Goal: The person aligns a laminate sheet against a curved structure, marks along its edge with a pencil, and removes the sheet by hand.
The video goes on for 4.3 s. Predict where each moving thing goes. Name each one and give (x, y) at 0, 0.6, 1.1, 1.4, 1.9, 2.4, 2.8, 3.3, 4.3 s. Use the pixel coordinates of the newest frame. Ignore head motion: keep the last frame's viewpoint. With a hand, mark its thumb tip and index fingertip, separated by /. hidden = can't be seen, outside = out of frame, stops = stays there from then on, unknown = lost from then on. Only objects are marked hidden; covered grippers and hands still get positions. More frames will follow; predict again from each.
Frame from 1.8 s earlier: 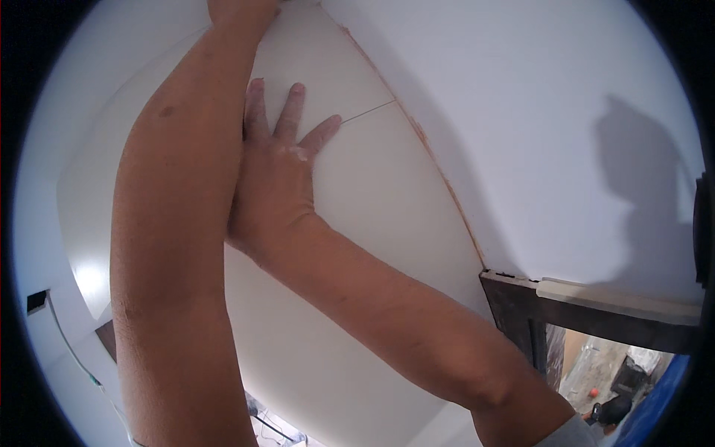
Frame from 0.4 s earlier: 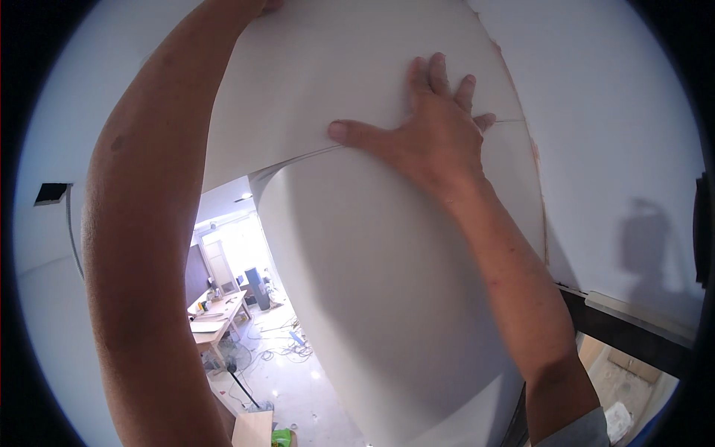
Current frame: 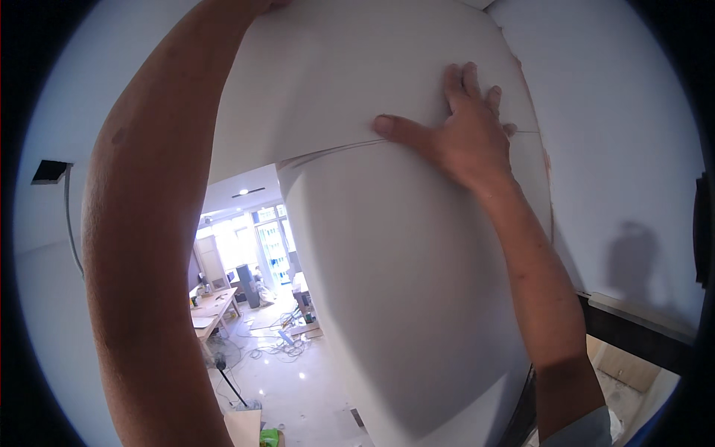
off-white laminate sheet: (352, 69) (338, 75) (336, 75) (331, 78) (329, 75) (331, 74) (335, 70) (330, 69) (302, 75)
left hand: outside outside outside outside outside outside (247, 2)/(234, 4) outside outside/(205, 6)
right hand: (378, 135)/(460, 71) (368, 102)/(449, 58) (300, 67)/(384, 18) (295, 68)/(394, 18) (288, 45)/(388, 19) (292, 35)/(384, 7) (297, 30)/(388, 6) (289, 28)/outside (272, 33)/(369, 4)

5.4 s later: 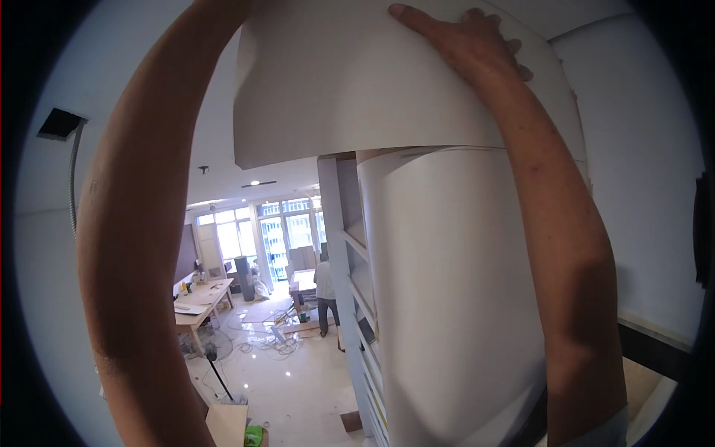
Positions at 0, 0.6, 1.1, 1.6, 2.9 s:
off-white laminate sheet: (391, 69) (392, 72) (401, 69) (413, 75) (476, 371)
left hand: outside outside (207, 53)/(217, 58) (244, 9)/(267, 49) (318, 444)/(327, 427)

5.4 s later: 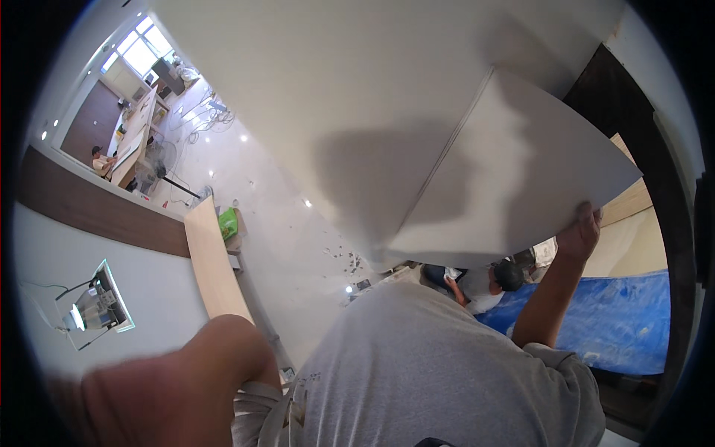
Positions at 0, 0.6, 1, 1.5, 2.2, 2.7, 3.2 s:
off-white laminate sheet: (520, 173) (534, 203) (538, 244) (520, 286) (497, 288) (477, 295) (490, 313)
right hand: (588, 208)/(584, 182) (592, 247)/(595, 236) (578, 277)/(578, 270) (549, 304)/(550, 299) (525, 308)/(526, 305) (495, 309)/(495, 304) (508, 325)/(508, 321)

